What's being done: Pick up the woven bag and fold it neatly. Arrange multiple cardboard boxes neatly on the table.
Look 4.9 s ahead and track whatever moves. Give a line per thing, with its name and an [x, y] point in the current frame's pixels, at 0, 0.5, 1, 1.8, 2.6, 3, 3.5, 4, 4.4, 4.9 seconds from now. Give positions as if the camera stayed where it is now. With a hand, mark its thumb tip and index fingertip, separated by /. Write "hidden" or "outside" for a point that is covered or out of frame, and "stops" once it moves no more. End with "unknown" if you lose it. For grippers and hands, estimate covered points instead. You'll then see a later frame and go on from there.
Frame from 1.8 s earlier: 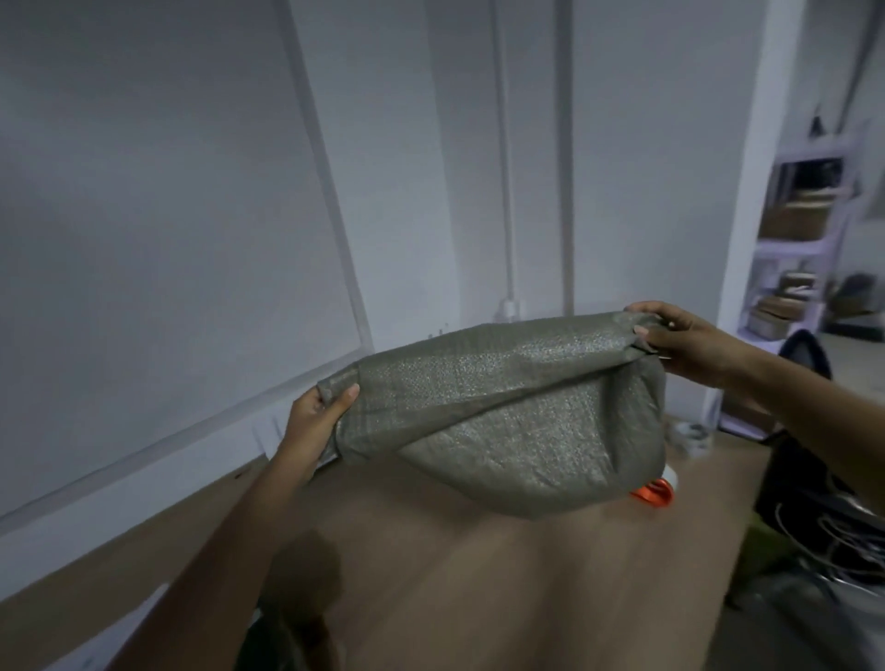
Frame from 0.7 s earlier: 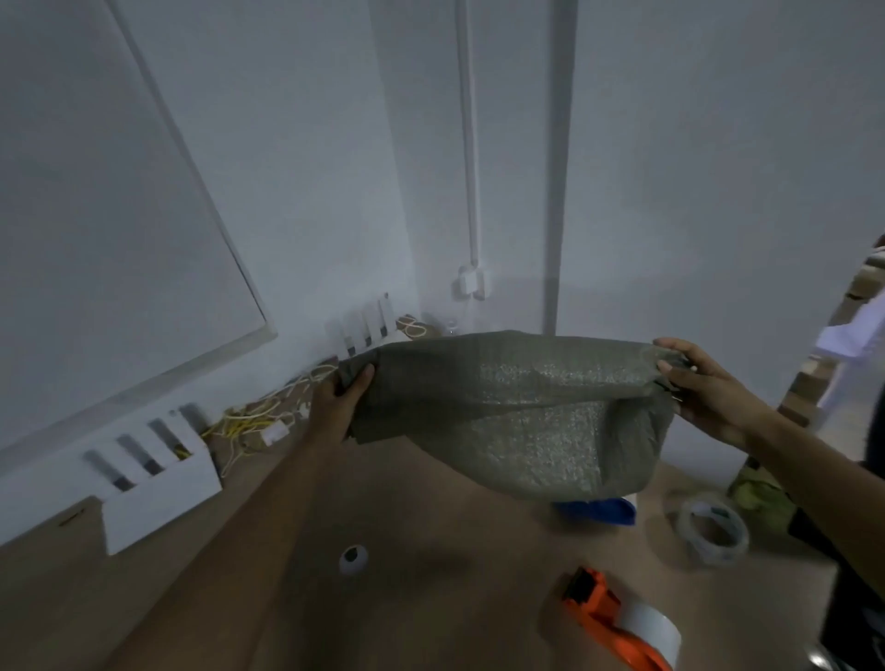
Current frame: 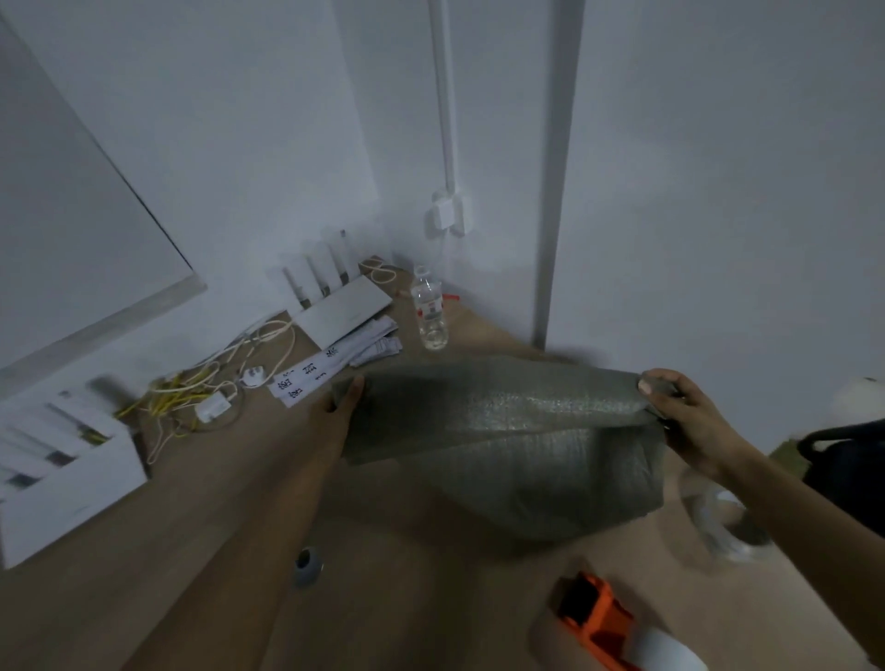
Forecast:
gray-green woven bag: [514, 436] [513, 474] [512, 476] hidden hidden hidden hidden hidden hidden hidden
left hand: [361, 380]/[357, 392] [394, 426]/[374, 440] [388, 431]/[372, 440] [363, 403]/[360, 412] [136, 433]/[197, 417] unknown
right hand: [642, 389]/[639, 382] [614, 442]/[620, 432] [610, 422]/[613, 422] [585, 401]/[601, 403] [549, 383]/[554, 351] unknown

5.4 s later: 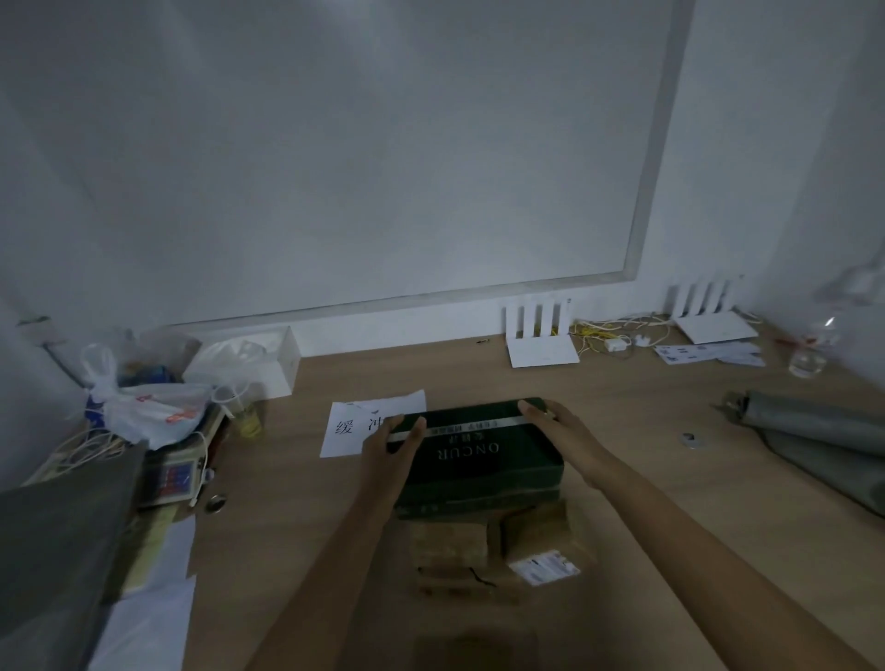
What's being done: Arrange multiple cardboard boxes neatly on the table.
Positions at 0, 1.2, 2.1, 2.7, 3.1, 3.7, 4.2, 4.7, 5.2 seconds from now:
dark green box: [474, 457] [482, 454] [483, 400] [509, 408] [559, 407] [635, 398] [667, 385] [650, 386] [630, 397]
left hand: [424, 425]/[410, 420] [411, 421]/[407, 426] [397, 381]/[397, 380] [424, 394]/[427, 396] [478, 399]/[449, 386] [568, 424]/[569, 426] [630, 423]/[619, 423] [637, 414]/[626, 418] [621, 421]/[610, 428]
right hand: [520, 404]/[521, 411] [554, 405]/[536, 432] [557, 355]/[542, 362] [591, 374]/[588, 384] [636, 361]/[616, 366] [687, 327]/[691, 328] [686, 324]/[688, 328] [641, 347]/[645, 349] [621, 365]/[620, 370]

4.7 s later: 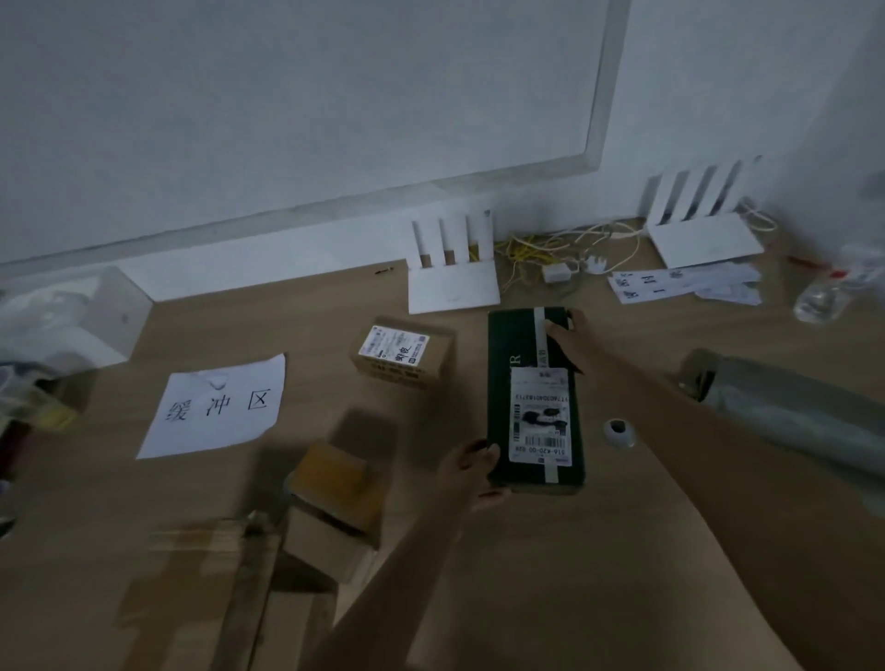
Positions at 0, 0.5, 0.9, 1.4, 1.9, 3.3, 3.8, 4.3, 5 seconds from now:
small cardboard box with large white label: [401, 356] [401, 356] [401, 356] [401, 356] [405, 354] [515, 508] [556, 571] [557, 560] [533, 578]
left hand: [500, 453]/[492, 446] [502, 432]/[493, 433] [481, 426]/[475, 428] [353, 375]/[373, 383] [359, 346]/[373, 360] [471, 511]/[485, 503] [531, 538]/[543, 538] [541, 535]/[545, 533] [412, 513]/[407, 484]
right hand: [540, 321]/[554, 317] [529, 329]/[534, 331] [530, 319]/[545, 309] [467, 329]/[475, 310] [431, 321]/[435, 318] [546, 520]/[531, 504] [583, 555]/[572, 566] [566, 551]/[566, 546] [520, 518]/[544, 486]

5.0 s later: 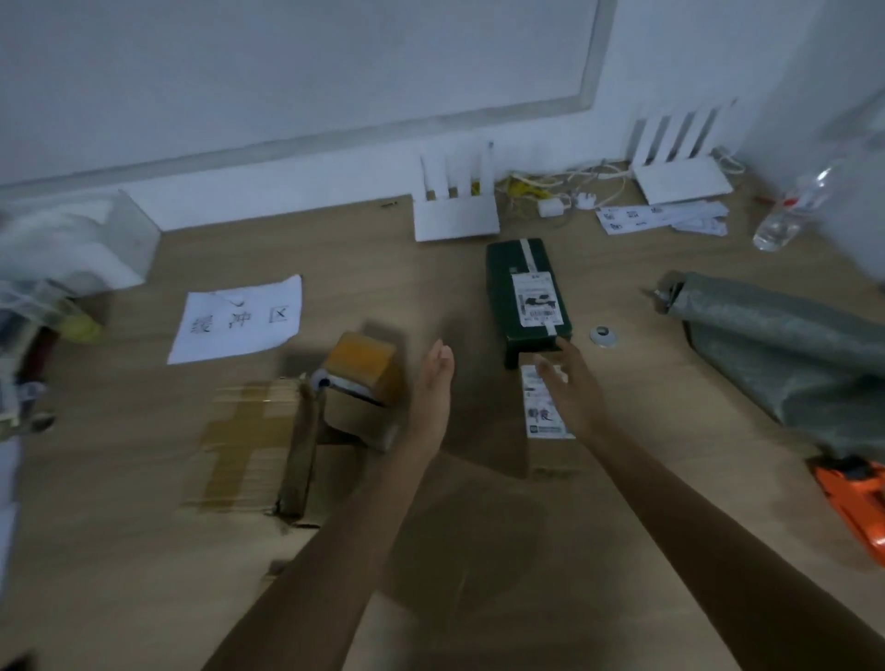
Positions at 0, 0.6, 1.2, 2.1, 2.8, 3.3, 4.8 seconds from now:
larger cardboard box wrapped in glossy tape: [256, 445] [256, 445] [271, 448] [159, 411] [178, 407] [139, 420] [492, 399]
left hand: [449, 347]/[439, 340] [99, 423]/[118, 401] [173, 444]/[213, 442] outside outside outside [425, 464]/[416, 434]
right hand: [532, 354]/[548, 341] [263, 396]/[266, 405] [237, 429]/[271, 420] [80, 459]/[95, 465] [48, 451]/[138, 477] [11, 543]/[50, 469] [515, 450]/[523, 415]

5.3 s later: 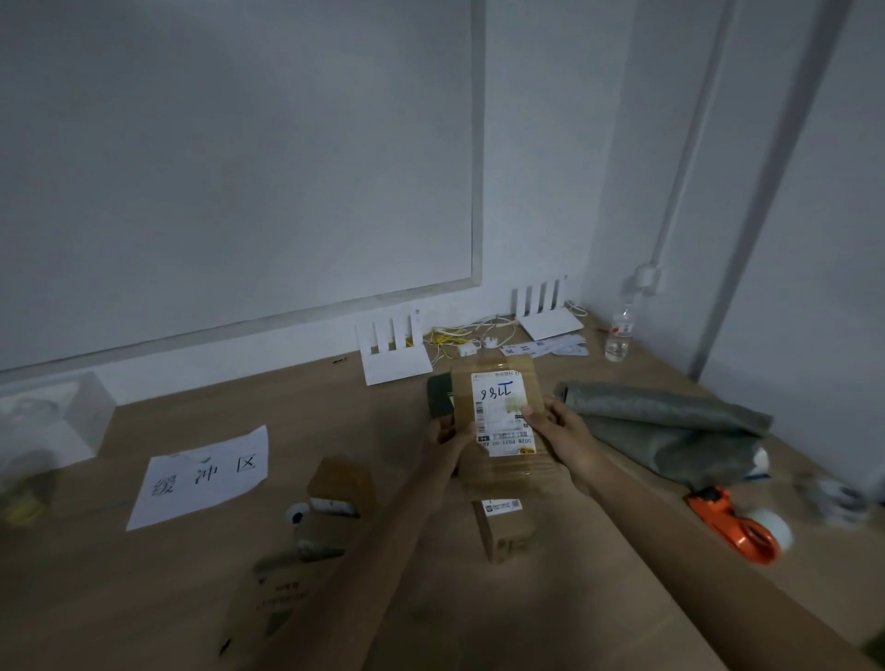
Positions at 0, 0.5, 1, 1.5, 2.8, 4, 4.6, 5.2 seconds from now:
larger cardboard box wrapped in glossy tape: [502, 422] [527, 381] [524, 377] [512, 392] [496, 399] stops
left hand: [481, 429]/[473, 423] [513, 376]/[501, 379] [512, 369]/[511, 368] [500, 380]/[494, 386] [487, 381]/[469, 380] [249, 526]/[232, 530] [291, 462]/[276, 470] [316, 446]/[313, 453]
right hand: [525, 413]/[520, 409] [542, 363]/[544, 370] [534, 358]/[532, 358] [521, 372]/[519, 373] [506, 373]/[515, 370] [354, 476]/[365, 459] [342, 448]/[357, 461] [350, 457]/[352, 470]

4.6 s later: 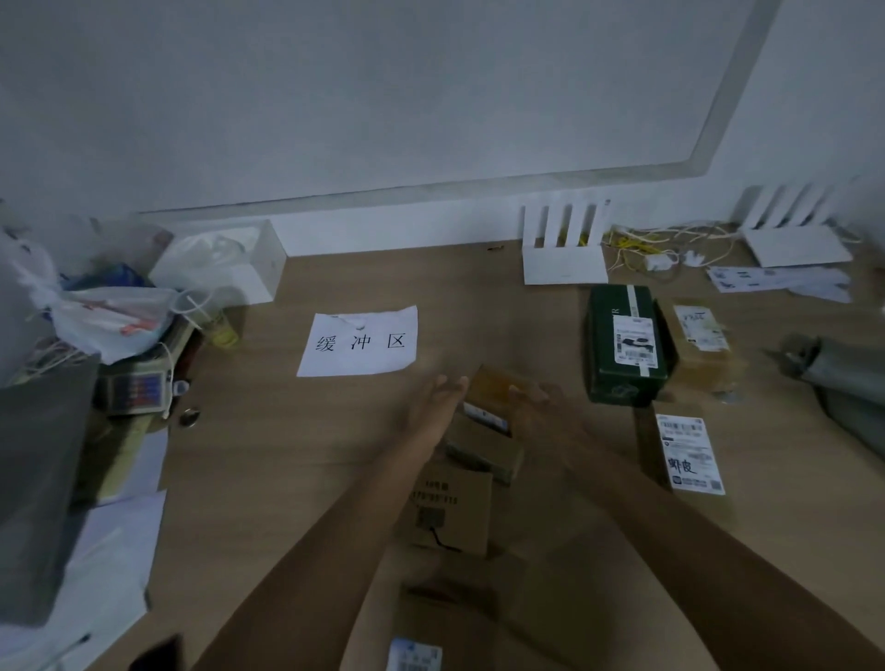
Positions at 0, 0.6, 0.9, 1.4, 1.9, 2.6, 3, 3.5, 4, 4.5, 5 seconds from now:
small cardboard box with orange tape: [494, 398] [498, 400] [495, 353] [471, 321] [469, 280] [470, 266] [454, 269] [472, 267] [527, 288] [676, 323] [672, 361]
left hand: [465, 374]/[443, 373] [484, 354]/[475, 358] [469, 322]/[469, 335] [378, 346]/[398, 330] [375, 338]/[379, 298] [452, 312]/[378, 260] [405, 295]/[421, 280] [383, 280]/[367, 223] [483, 315]/[484, 281] [703, 347]/[684, 322] [698, 382]/[677, 362]
right hand: [527, 374]/[532, 386] [516, 373]/[514, 386] [522, 327]/[520, 334] [465, 336]/[493, 293] [493, 306]/[510, 255] [528, 290]/[527, 247] [491, 294]/[490, 240] [475, 301]/[525, 247] [564, 318]/[590, 265] [783, 364]/[804, 310] [756, 388]/[763, 353]

